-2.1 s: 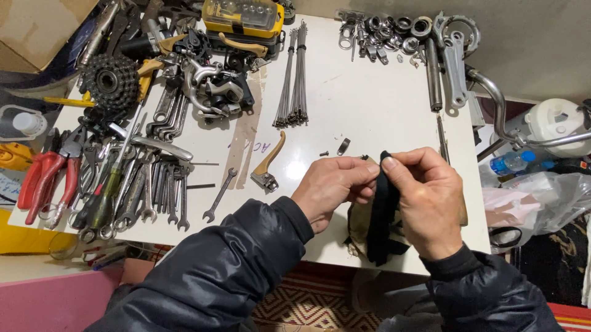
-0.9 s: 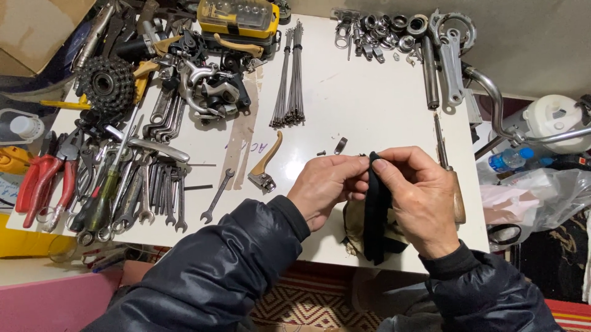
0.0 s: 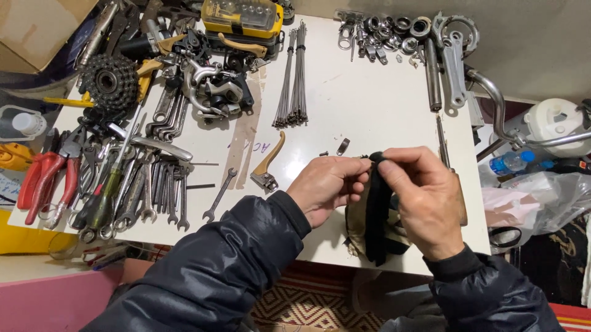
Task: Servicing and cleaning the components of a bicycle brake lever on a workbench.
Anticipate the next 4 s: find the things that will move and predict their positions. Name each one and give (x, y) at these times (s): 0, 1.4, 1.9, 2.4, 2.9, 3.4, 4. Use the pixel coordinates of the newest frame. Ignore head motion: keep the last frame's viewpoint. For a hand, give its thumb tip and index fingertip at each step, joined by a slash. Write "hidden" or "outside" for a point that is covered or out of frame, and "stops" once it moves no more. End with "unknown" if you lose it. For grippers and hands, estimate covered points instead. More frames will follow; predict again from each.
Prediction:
black and tan cleaning rag: (375, 214) (378, 213) (374, 215) (390, 204) (389, 207) (382, 207) (358, 205)
tiny metal nut: hidden (377, 166) hidden hidden hidden (318, 155) (318, 155)
left hand: (363, 168)/(368, 175) (371, 163)/(372, 170) (369, 167)/(369, 172) (323, 155)/(319, 160) (317, 160)/(314, 164) (307, 153)/(305, 155) (233, 172)/(249, 159)
right hand: (382, 164)/(383, 158) (391, 159)/(391, 152) (385, 164)/(386, 158) (435, 153)/(441, 147) (423, 162)/(423, 154) (404, 171)/(402, 164) (357, 229)/(359, 176)

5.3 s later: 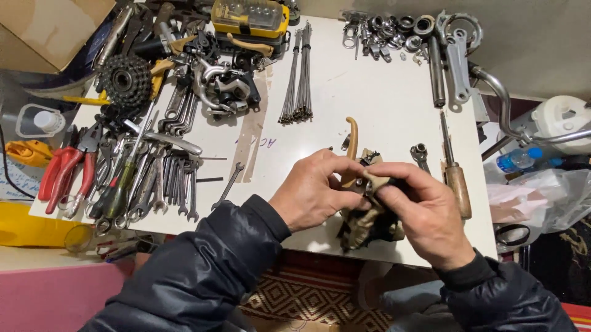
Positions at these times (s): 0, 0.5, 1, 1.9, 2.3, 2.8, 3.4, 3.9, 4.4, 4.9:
black and tan cleaning rag: (371, 210) (381, 201) (370, 209) (365, 215) (374, 213) (378, 206) (381, 204) (377, 212) (378, 208) (385, 213)
brake lever with tan handle: (351, 161) (342, 164) (347, 156) (344, 160) (351, 161) (350, 162) (353, 160) (358, 161) (359, 158) (355, 195)
left hand: (363, 204)/(362, 179) (357, 179)/(358, 172) (355, 167)/(363, 161) (357, 165)/(360, 168) (365, 172)/(365, 172) (363, 171)/(364, 172) (366, 170)/(368, 169) (370, 176)/(369, 173) (373, 171)/(375, 162) (369, 170)/(383, 184)
right hand: (383, 194)/(372, 171) (399, 172)/(399, 156) (383, 185)/(373, 163) (377, 189)/(373, 176) (384, 187)/(383, 172) (394, 178)/(397, 160) (399, 166)/(404, 152) (389, 179)/(388, 168) (397, 170)/(396, 154) (394, 180)/(393, 174)

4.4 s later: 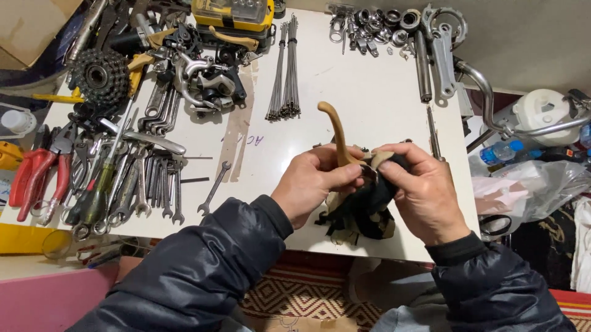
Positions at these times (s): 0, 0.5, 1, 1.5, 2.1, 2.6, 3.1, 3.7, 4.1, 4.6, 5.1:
black and tan cleaning rag: (364, 201) (371, 206) (367, 200) (370, 205) (360, 208) (361, 204) (363, 203) (359, 197) (367, 197) (385, 183) (371, 191)
brake lever with tan handle: (344, 152) (340, 189) (334, 187) (341, 190) (332, 192) (333, 187) (328, 200) (329, 184) (336, 186) (341, 188) (339, 204)
left hand: (358, 165)/(360, 156) (354, 164)/(368, 178) (344, 170)/(356, 153) (354, 173)/(359, 158) (348, 161)/(352, 153) (369, 174)/(360, 159) (356, 156)/(360, 160) (339, 143)/(342, 151) (371, 181)/(355, 164) (356, 148)/(357, 161) (357, 154)/(359, 173)
right hand: (382, 163)/(380, 148) (378, 173)/(378, 167) (397, 163)/(384, 139) (383, 171)/(377, 147) (366, 172)/(365, 159) (367, 161)/(367, 154) (366, 169)/(364, 157) (370, 157)/(370, 139) (387, 146)/(386, 129) (421, 162)/(413, 141) (373, 178)/(373, 150)

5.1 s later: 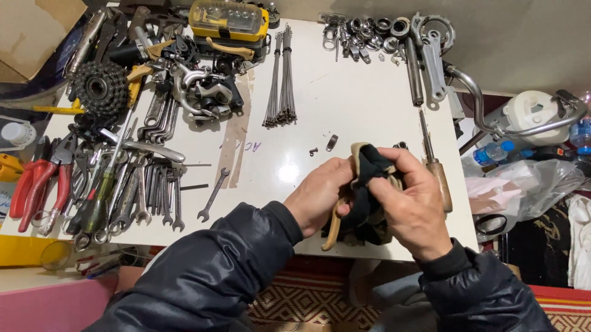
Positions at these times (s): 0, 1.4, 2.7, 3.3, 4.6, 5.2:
black and tan cleaning rag: (368, 194) (372, 202) (374, 211) (370, 215) stops
left hand: (354, 159)/(355, 176) (347, 147)/(349, 169) (354, 155)/(355, 177) (356, 155)/(356, 175) (350, 151)/(353, 171) (357, 156)/(357, 175)
right hand: (370, 182)/(369, 154) (369, 185)/(365, 154) (377, 179)/(377, 164) (374, 187)/(374, 162) (370, 188)/(368, 174) (376, 183)/(373, 167)

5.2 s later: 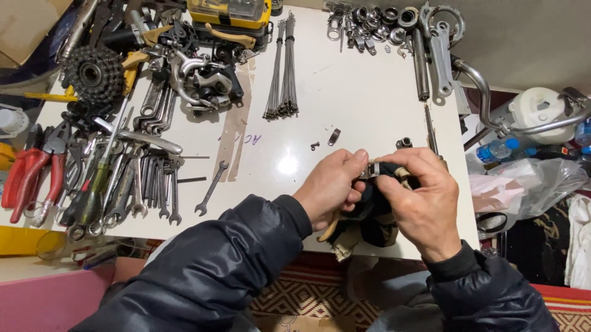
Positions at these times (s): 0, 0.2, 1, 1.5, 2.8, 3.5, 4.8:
black and tan cleaning rag: (371, 208) (365, 209) (374, 205) (376, 196) (364, 208) (375, 203) (377, 199)
brake lever with tan handle: (345, 196) (341, 189) (350, 192) (343, 184) (341, 191) (349, 210) (337, 169)
left hand: (361, 150)/(360, 170) (346, 138)/(351, 157) (361, 145)/(363, 164) (353, 138)/(354, 159) (347, 137)/(349, 160) (365, 156)/(367, 172) (358, 162)/(347, 145)
right hand: (381, 178)/(377, 162) (370, 187)/(369, 171) (377, 171)/(383, 155) (398, 166)/(401, 147) (368, 174)/(366, 159) (383, 171)/(377, 156) (403, 193)/(398, 193)

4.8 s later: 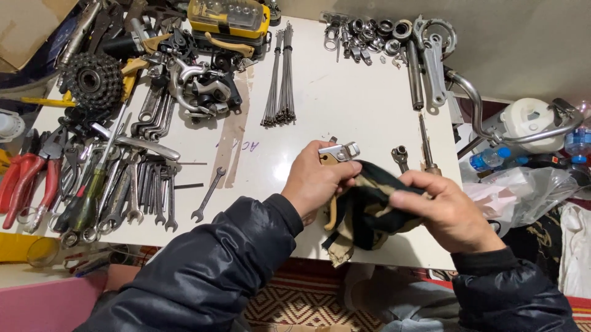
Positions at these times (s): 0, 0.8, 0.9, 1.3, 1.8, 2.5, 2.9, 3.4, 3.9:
black and tan cleaning rag: (371, 205) (372, 204) (374, 203) (382, 194) (373, 206) (370, 209) (375, 195) (363, 208) (372, 196)
brake lever with tan handle: (332, 175) (352, 213) (354, 213) (347, 192) (355, 207) (344, 213) (342, 206) (339, 211) (341, 211)
left hand: (353, 168)/(342, 151) (363, 186)/(364, 190) (367, 185)/(367, 193) (352, 166)/(353, 173) (362, 179)/(360, 192) (355, 179)/(353, 179) (350, 175)/(350, 181) (346, 176)/(349, 184) (352, 170)/(350, 175)
right hand: (397, 198)/(392, 199) (376, 190)/(365, 179) (376, 187)/(368, 173) (404, 160)/(403, 152) (378, 177)/(374, 169) (376, 191)/(371, 180) (391, 165)/(395, 152) (368, 199)/(362, 176) (383, 174)/(389, 156)

